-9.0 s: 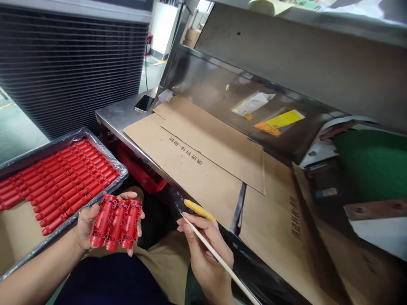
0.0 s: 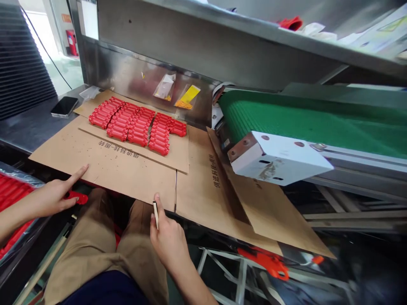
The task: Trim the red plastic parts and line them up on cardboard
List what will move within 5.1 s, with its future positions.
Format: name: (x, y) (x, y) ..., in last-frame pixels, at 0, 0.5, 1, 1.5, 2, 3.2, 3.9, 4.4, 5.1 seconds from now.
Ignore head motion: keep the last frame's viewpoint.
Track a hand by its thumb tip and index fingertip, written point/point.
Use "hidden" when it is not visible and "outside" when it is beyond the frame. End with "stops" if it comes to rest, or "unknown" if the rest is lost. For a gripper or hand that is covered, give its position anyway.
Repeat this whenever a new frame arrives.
cream utility knife: (156, 215) (142, 232) (152, 248) (145, 278) (130, 298) (150, 292) (146, 298) (146, 297) (159, 282)
red plastic part: (78, 197) (106, 229) (117, 230) (111, 234) (113, 233) (104, 230) (108, 240) (109, 241) (106, 230)
left hand: (77, 194)/(82, 167) (103, 231)/(105, 227) (108, 229)/(105, 226) (114, 228)/(106, 224) (108, 220)/(109, 219) (105, 222)/(103, 212) (112, 225)/(121, 220) (114, 225)/(122, 220) (104, 222)/(101, 212)
right hand: (154, 219)/(155, 197) (121, 225)/(124, 233) (132, 232)/(132, 244) (124, 253)/(121, 254) (120, 250)/(117, 249) (120, 267)/(115, 256) (111, 278)/(104, 269) (112, 279)/(105, 269) (128, 265)/(125, 256)

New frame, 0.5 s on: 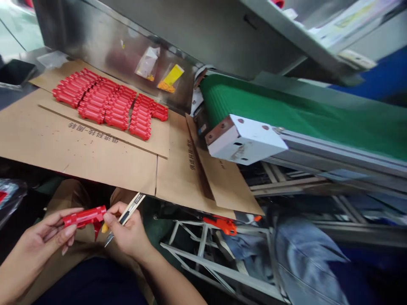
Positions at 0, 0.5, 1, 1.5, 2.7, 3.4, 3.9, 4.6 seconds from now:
cream utility knife: (126, 216) (136, 230) (129, 259) (115, 280) (134, 274) (130, 279) (130, 279) (143, 263)
red plastic part: (85, 219) (98, 218) (92, 223) (94, 221) (83, 220) (89, 229) (90, 230) (86, 220)
left hand: (81, 222)/(85, 216) (88, 219)/(85, 216) (95, 216)/(86, 213) (87, 209)/(89, 208) (83, 212)/(82, 201) (93, 214)/(103, 207) (95, 214)/(104, 207) (82, 213)/(79, 202)
right hand: (103, 213)/(107, 219) (116, 217)/(115, 229) (107, 239)/(104, 240) (102, 237)/(100, 236) (103, 254)/(95, 246) (93, 267)/(84, 262) (94, 268)/(85, 262) (111, 253)/(107, 244)

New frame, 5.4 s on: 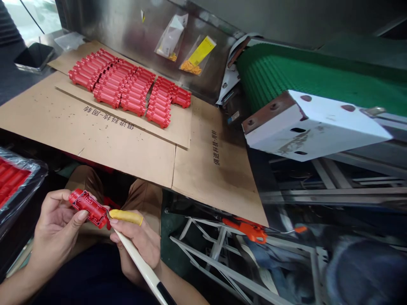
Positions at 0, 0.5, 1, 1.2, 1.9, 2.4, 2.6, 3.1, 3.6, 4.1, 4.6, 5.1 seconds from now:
cream utility knife: (141, 265) (144, 270) (151, 217) (136, 250) (136, 259) (142, 259) (151, 236) (159, 244) (153, 261) (156, 275) (142, 213) (151, 266)
red plastic part: (90, 208) (90, 209) (95, 213) (91, 209) (94, 211) (96, 212) (100, 216) (96, 212) (93, 213) (91, 212) (98, 222) (87, 214)
left hand: (86, 207)/(74, 199) (89, 205)/(77, 198) (92, 212)/(82, 200) (88, 210)/(81, 199) (96, 215)/(94, 210) (98, 214)/(95, 210) (96, 215)/(93, 208) (92, 211)/(88, 203) (90, 211)/(85, 203) (88, 206)/(87, 200) (90, 214)/(107, 205) (96, 215)/(88, 202)
right hand: (116, 234)/(111, 223) (115, 235)/(108, 227) (123, 218)/(122, 213) (128, 266)/(119, 261) (107, 227)/(101, 217) (111, 231)/(105, 220) (124, 221)/(119, 211) (124, 224)/(117, 216) (117, 236)/(113, 226) (128, 234)/(120, 227) (112, 212)/(118, 220) (118, 235)/(113, 224)

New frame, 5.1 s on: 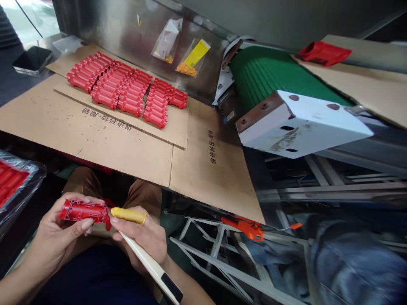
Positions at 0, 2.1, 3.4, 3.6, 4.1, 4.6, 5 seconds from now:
cream utility knife: (148, 262) (177, 234) (174, 208) (156, 204) (154, 229) (148, 235) (154, 239)
red plastic part: (85, 212) (88, 214) (39, 99) stops
red plastic part: hidden hidden hidden (109, 197) (115, 210) (109, 218) (113, 218)
right hand: (115, 232)/(110, 221) (149, 205)/(147, 197) (144, 193)/(138, 194) (127, 196)/(129, 200) (130, 212)/(129, 224) (123, 220)/(124, 232) (127, 221)/(127, 233)

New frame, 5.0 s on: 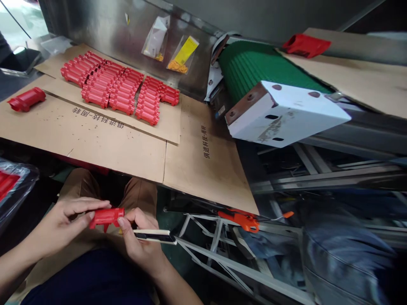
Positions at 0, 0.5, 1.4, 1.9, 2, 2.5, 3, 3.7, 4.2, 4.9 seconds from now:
cream utility knife: (148, 235) (140, 249) (152, 219) (137, 266) (137, 266) (140, 265) (144, 260) (133, 256) (130, 261) (139, 211)
red plastic part: (106, 217) (100, 214) (94, 210) (90, 211) (90, 210) (90, 213) (91, 212) (94, 214) (94, 216) (95, 231)
left hand: (98, 212)/(108, 205) (105, 216)/(93, 200) (88, 203)/(91, 185) (88, 203)/(90, 192) (89, 202)/(91, 192) (87, 202)/(92, 192) (89, 201)/(92, 192) (98, 220)/(92, 215) (96, 221)/(89, 214) (93, 211)/(107, 205)
right hand: (121, 218)/(121, 230) (112, 227)/(115, 230) (127, 206)/(124, 218) (106, 248)/(96, 240) (105, 247)/(96, 240) (106, 250)/(98, 240) (119, 228)/(115, 222) (109, 230)/(102, 219) (111, 233)/(105, 223) (116, 209)/(116, 216)

